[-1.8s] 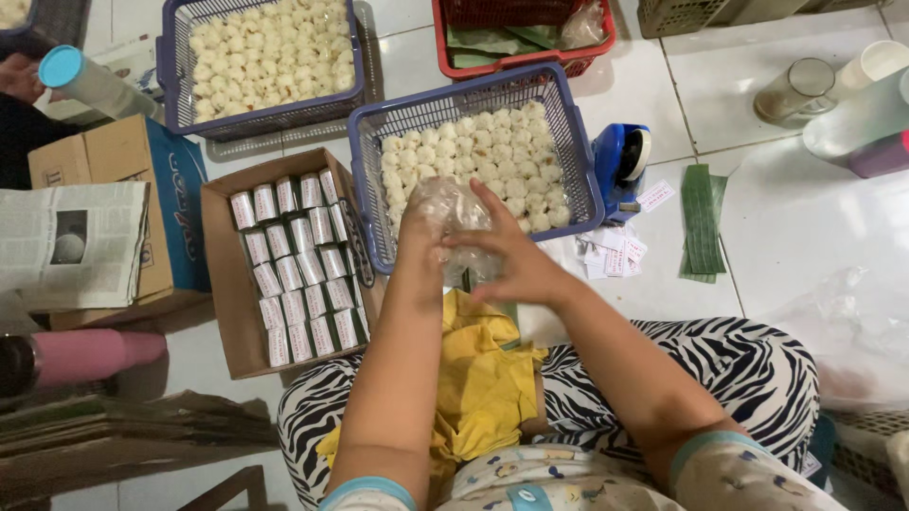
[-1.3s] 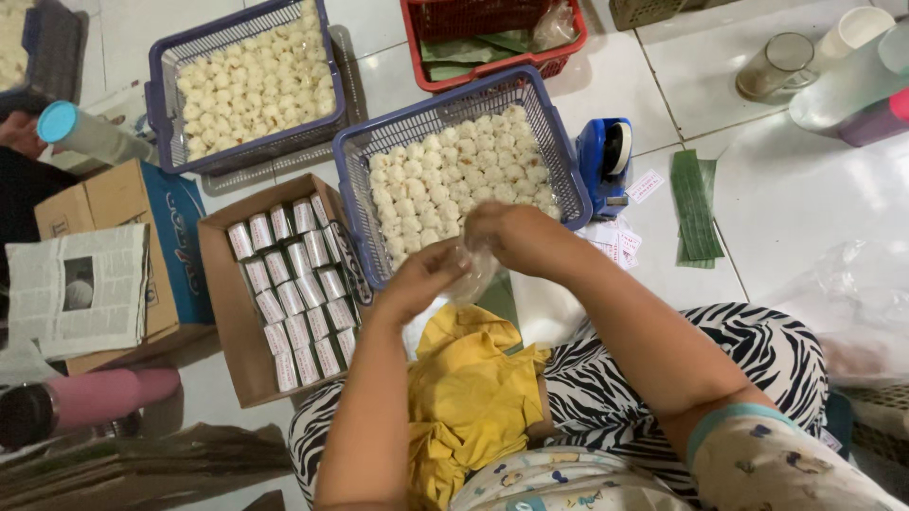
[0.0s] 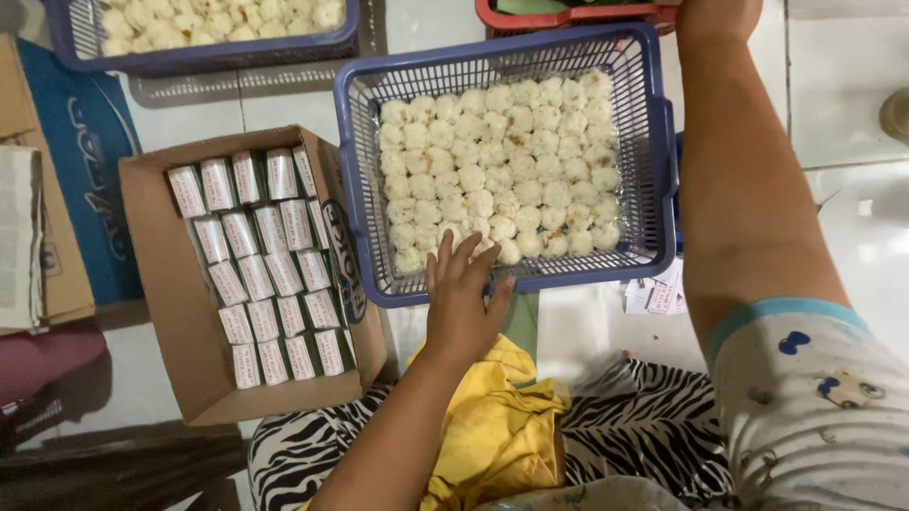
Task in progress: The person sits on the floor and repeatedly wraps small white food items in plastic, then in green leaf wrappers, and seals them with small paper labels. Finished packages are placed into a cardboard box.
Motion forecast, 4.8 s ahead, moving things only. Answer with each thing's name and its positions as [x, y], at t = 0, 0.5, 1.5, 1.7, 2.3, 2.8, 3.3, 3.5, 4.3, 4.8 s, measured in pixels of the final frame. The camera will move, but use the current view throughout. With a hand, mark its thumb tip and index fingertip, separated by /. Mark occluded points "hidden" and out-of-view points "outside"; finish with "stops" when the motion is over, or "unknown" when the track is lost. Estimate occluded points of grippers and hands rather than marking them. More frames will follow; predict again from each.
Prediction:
translucent plastic sheet: hidden [580, 337] [580, 337] [586, 334] [561, 351] [651, 284] [628, 266] [628, 267] [628, 258] [627, 253]
left hand: [507, 281]/[496, 251] [479, 273]/[467, 249] [408, 282]/[396, 273] [420, 297]/[409, 287] [535, 329]/[523, 306] [404, 272]/[389, 261] [419, 224]/[413, 224] [404, 205]/[383, 191] [394, 198]/[391, 201] [411, 199]/[410, 201]

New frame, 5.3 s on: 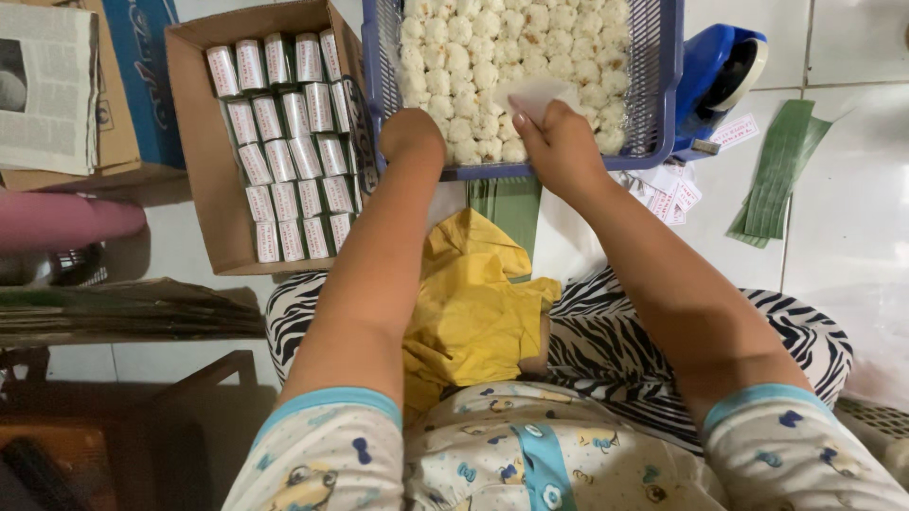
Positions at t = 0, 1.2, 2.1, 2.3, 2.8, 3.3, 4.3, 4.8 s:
translucent plastic sheet: [537, 102] [499, 112] [495, 205] [524, 246] [524, 260] [529, 267] [526, 280] [536, 274]
white rice ball: hidden hidden [488, 200] [507, 222] [515, 239] [514, 243] [522, 287] [531, 280]
left hand: [423, 135]/[420, 134] [413, 114]/[437, 117] [428, 189]/[479, 162] [440, 226]/[501, 196] [476, 224]/[508, 197] [479, 227]/[517, 210] [524, 311]/[544, 245] [531, 281]/[543, 255]
right hand: [519, 119]/[546, 136] [449, 113]/[467, 95] [498, 212]/[480, 180] [523, 233]/[496, 190] [521, 269]/[565, 165] [539, 286]/[546, 210] [547, 271]/[551, 253] [552, 267]/[556, 242]

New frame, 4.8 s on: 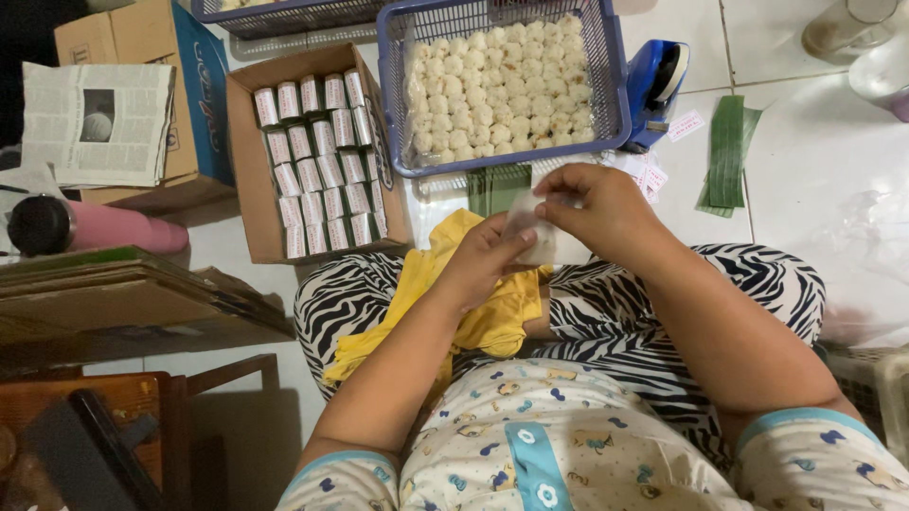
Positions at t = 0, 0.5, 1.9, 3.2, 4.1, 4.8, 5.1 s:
translucent plastic sheet: [533, 230] [518, 236] [542, 201] [534, 207] [549, 214] hidden hidden
white rice ball: [528, 234] [518, 239] [543, 201] [536, 211] [549, 221] hidden hidden
green leaf wrapper: hidden [500, 189] [501, 199] [542, 222] [546, 227] [567, 223] [562, 227]
left hand: [529, 238]/[538, 221] [513, 228]/[527, 215] [525, 203]/[512, 199] [535, 203]/[537, 198] [544, 214]/[552, 209] [562, 230]/[567, 224] [559, 236]/[555, 230]
right hand: [544, 212]/[545, 195] [550, 244]/[534, 230] [552, 206]/[553, 188] [549, 215]/[556, 206] [553, 271]/[535, 250] [573, 231]/[572, 207] [572, 232]/[569, 213]

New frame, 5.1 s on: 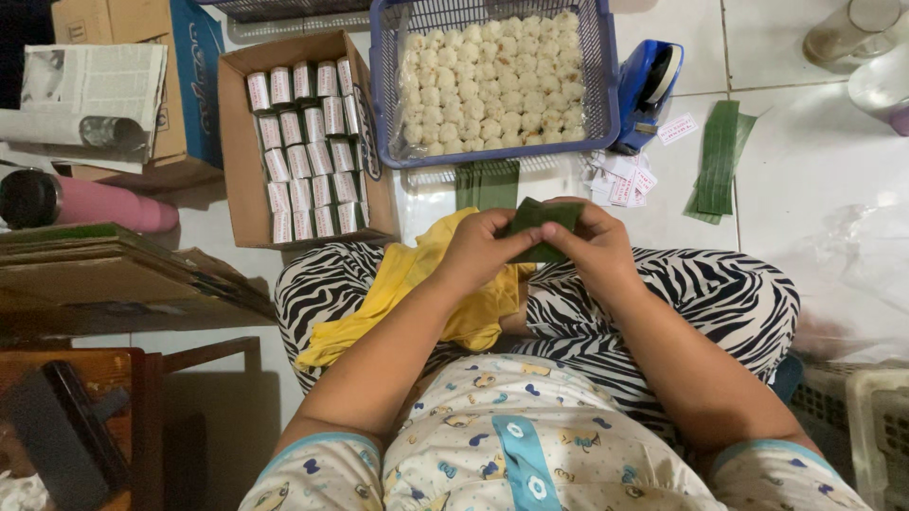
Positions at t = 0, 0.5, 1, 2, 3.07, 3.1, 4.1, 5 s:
green leaf wrapper: [541, 227] [535, 233] [521, 220] [532, 215] [529, 210] [529, 210] [518, 205] [512, 217]
clear outer plastic wrapper: hidden hidden hidden [428, 201] [428, 206] [428, 208] [519, 206] [514, 214]
left hand: [538, 236]/[536, 230] [525, 231]/[529, 217] [514, 216]/[523, 200] [490, 241]/[489, 216] [432, 188]/[421, 188] [432, 188]/[422, 189] [517, 211]/[507, 201] [512, 226]/[512, 213]
right hand: [551, 233]/[550, 213] [551, 230]/[544, 216] [546, 232]/[525, 216] [542, 224]/[538, 213] [535, 217]/[541, 197] [534, 217]/[540, 197] [536, 205]/[526, 199] [526, 220]/[523, 213]

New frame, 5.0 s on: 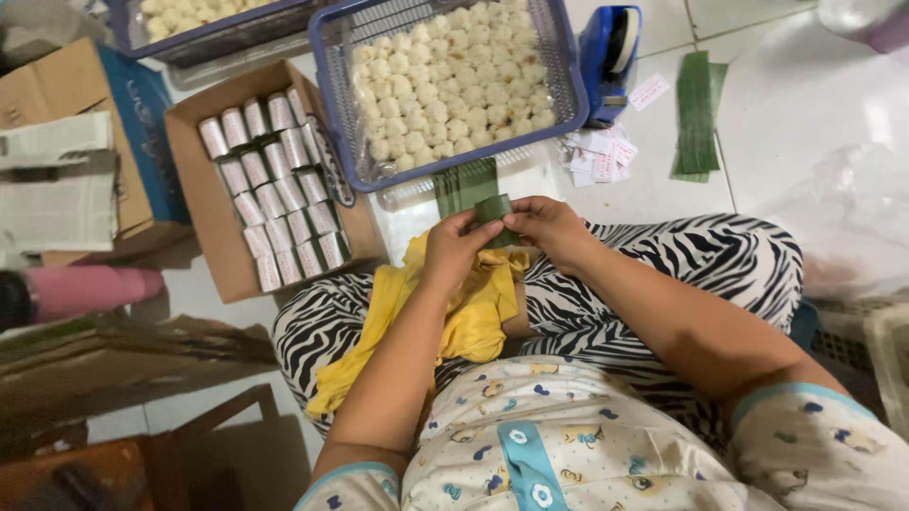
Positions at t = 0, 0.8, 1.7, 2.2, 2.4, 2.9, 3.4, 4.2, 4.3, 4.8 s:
small printed paper label: hidden hidden hidden [509, 202] [512, 199] [490, 217] [488, 216] [500, 228] [499, 234] [498, 237]
left hand: [495, 227]/[493, 213] [487, 224]/[473, 205] [486, 217]/[471, 199] [480, 215]/[470, 193] [475, 215]/[468, 192] [486, 218]/[465, 193] [484, 218]/[462, 194] [488, 227]/[486, 210] [496, 231]/[493, 214] [489, 227]/[485, 213]
right hand: [509, 217]/[505, 210] [585, 137]/[585, 139] [581, 152]/[586, 149] [518, 199]/[518, 199] [521, 196]/[522, 197] [497, 215]/[506, 217] [499, 218]/[505, 217] [505, 195]/[499, 165] [520, 189]/[523, 150] [505, 227]/[503, 208]

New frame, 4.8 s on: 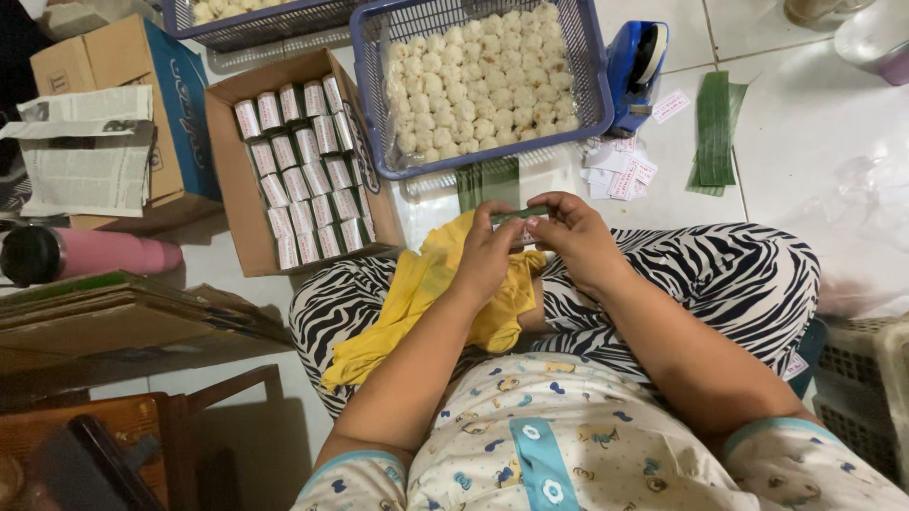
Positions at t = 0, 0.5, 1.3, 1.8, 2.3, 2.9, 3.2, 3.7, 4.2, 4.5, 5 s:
green leaf wrapper: [520, 224] [521, 233] [514, 233] [499, 224] [498, 223] [512, 226] stops
clear outer plastic wrapper: [520, 227] [521, 233] [514, 233] [499, 224] [498, 223] [512, 226] stops
left hand: [515, 223]/[510, 211] [515, 227]/[516, 216] [502, 225]/[507, 220] [513, 234]/[504, 217] [516, 233]/[503, 213] [516, 228]/[505, 211] [515, 232]/[504, 205] [514, 233]/[507, 208] [515, 231]/[500, 190] [513, 230]/[503, 203] [510, 230]/[500, 211]
right hand: [531, 224]/[529, 206] [532, 232]/[531, 217] [526, 251]/[518, 222] [521, 250]/[521, 206] [520, 244]/[517, 205] [558, 200]/[565, 160] [530, 233]/[535, 204] [531, 230]/[532, 199] [529, 229]/[532, 201] [528, 228]/[531, 205] [524, 224]/[535, 180]

